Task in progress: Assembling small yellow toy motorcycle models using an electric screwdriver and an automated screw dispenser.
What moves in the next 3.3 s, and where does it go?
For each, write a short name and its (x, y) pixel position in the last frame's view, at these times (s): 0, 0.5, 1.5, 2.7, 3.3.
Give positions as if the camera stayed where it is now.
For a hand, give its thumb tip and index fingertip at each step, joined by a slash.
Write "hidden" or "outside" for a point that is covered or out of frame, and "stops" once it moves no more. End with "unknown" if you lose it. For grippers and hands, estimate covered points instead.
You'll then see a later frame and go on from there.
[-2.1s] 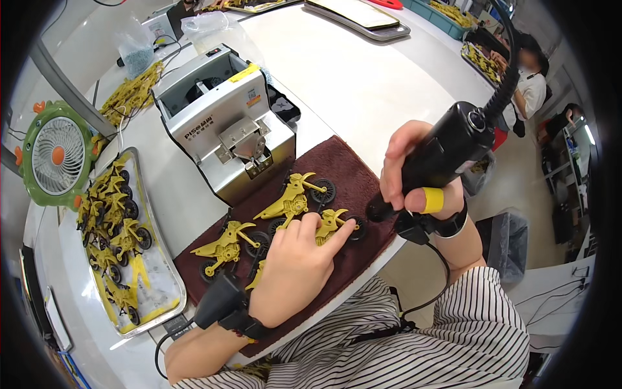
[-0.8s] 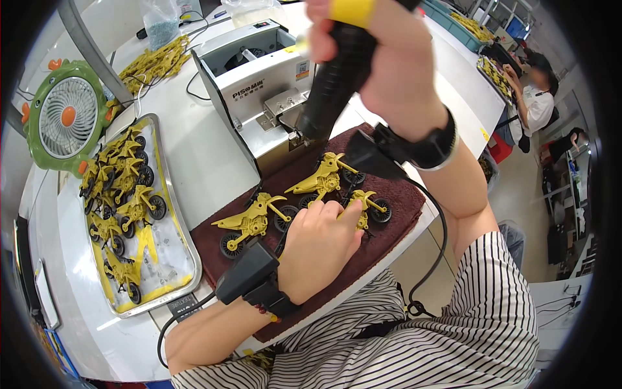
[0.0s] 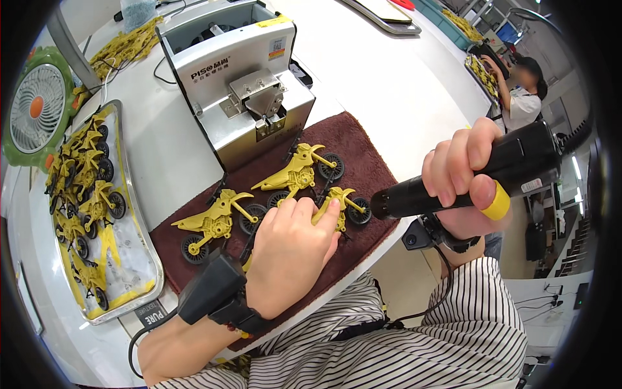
black electric screwdriver: (471, 173) (497, 180) (355, 36) (429, 241) (432, 211)
left hand: (331, 236)/(336, 207) (327, 231)/(334, 204) (384, 269)/(384, 229) (382, 225)/(378, 204) (370, 233)/(364, 208)
right hand: (484, 190)/(479, 158) (534, 212)/(531, 172) outside (444, 306)/(454, 240) (486, 284)/(504, 205)

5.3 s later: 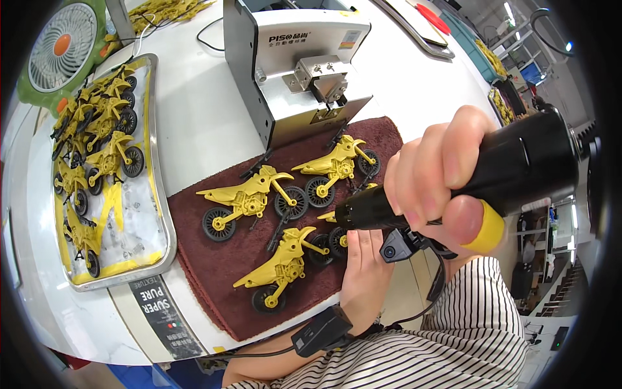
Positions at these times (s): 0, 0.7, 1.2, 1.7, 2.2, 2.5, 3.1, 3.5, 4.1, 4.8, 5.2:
black electric screwdriver: (466, 177) (482, 47) (476, 58) (476, 118) (475, 128) (509, 72) (464, 37) (454, 71) (433, 74) (466, 32) (517, 129)
left hand: (372, 257)/(378, 222) (378, 276)/(374, 219) (410, 233)/(394, 174) (416, 230)/(399, 171) unknown

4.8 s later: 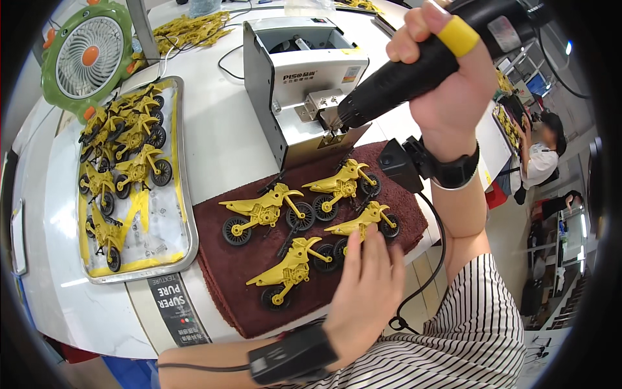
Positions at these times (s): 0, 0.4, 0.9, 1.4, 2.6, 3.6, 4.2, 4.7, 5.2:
black electric screwdriver: (428, 66) (456, 141) (397, 288) (375, 292) (419, 75) (384, 237) (430, 75) (426, 223) (426, 273)
left hand: (388, 282)/(387, 249) (300, 286)/(286, 260) (295, 287)/(288, 256) (293, 288)/(290, 257) (292, 282)/(286, 253) (294, 281)/(292, 251) stops
right hand: (437, 13)/(431, 11) (505, 128)/(491, 109) (422, 362)/(434, 308) (384, 362)/(396, 319) (446, 33)/(441, 32) (355, 303)/(381, 237) (457, 33)/(445, 28) (495, 258)/(500, 216) (427, 336)/(450, 286)

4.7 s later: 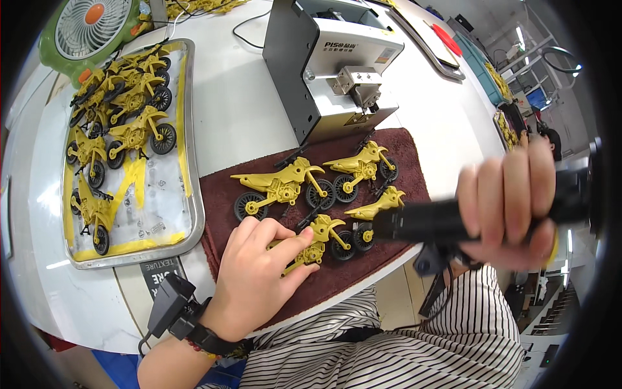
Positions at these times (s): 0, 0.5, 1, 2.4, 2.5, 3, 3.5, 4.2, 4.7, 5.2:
black electric screwdriver: (486, 212) (481, 261) (476, 264) (447, 300) (427, 306) (389, 317) (538, 145) (471, 138) (402, 212) (446, 201)
left hand: (312, 270)/(314, 236) (314, 271)/(317, 237) (314, 271)/(319, 237) (363, 259)/(356, 224) (363, 255)/(359, 223) (365, 259)/(362, 225) (363, 295)/(369, 233) (340, 275)/(353, 233) (346, 275)/(348, 243) (351, 272)/(344, 245)
right hand: (546, 246)/(545, 212) (480, 323)/(503, 273) (480, 325)/(501, 280) (468, 378)/(501, 331) (446, 388)/(475, 346) outside/(389, 366) unknown

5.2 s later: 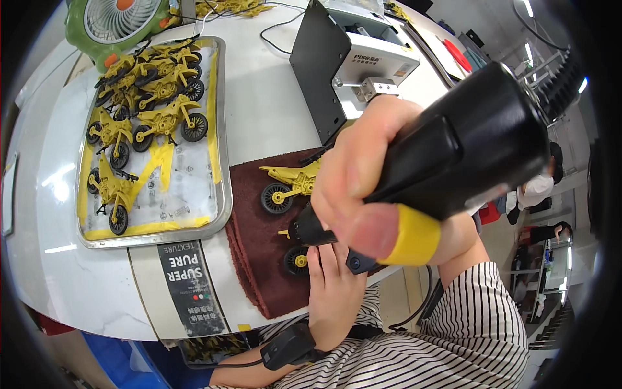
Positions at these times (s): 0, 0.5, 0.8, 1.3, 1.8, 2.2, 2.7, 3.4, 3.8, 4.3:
black electric screwdriver: (432, 160) (504, 95) (480, 82) (481, 125) (457, 128) (447, 132) (443, 142) (473, 72) (457, 100) (435, 97)
left hand: (352, 266)/(347, 239) (352, 299)/(335, 237) (280, 225)/(258, 162) (297, 204)/(291, 175) (300, 204)/(297, 177) stops
right hand: (347, 230)/(351, 159) (545, 87)/(537, 75) (489, 56)/(484, 51) (485, 122)/(464, 95) (439, 138)/(433, 106) (382, 168)/(402, 119) (357, 178)/(387, 131) (485, 49)/(476, 42) (453, 77)/(446, 76) (372, 105)/(385, 98)

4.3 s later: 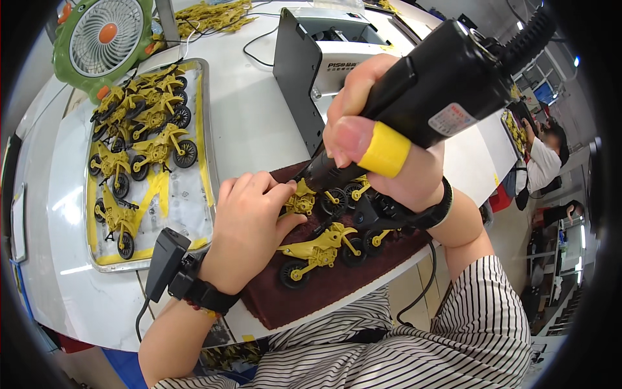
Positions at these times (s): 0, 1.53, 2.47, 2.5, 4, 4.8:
black electric screwdriver: (413, 105) (453, 150) (446, 157) (445, 157) (378, 132) (488, 111)
left hand: (297, 219)/(291, 190) (298, 217)/(291, 187) (296, 221)/(293, 191) (296, 222)/(292, 190) (368, 270)/(355, 217) (372, 270)/(352, 196)
right hand: (341, 125)/(359, 113) (427, 161)/(434, 134) (469, 187)/(457, 142) (469, 186)/(457, 141) (298, 205)/(310, 135) (573, 101)/(551, 75)

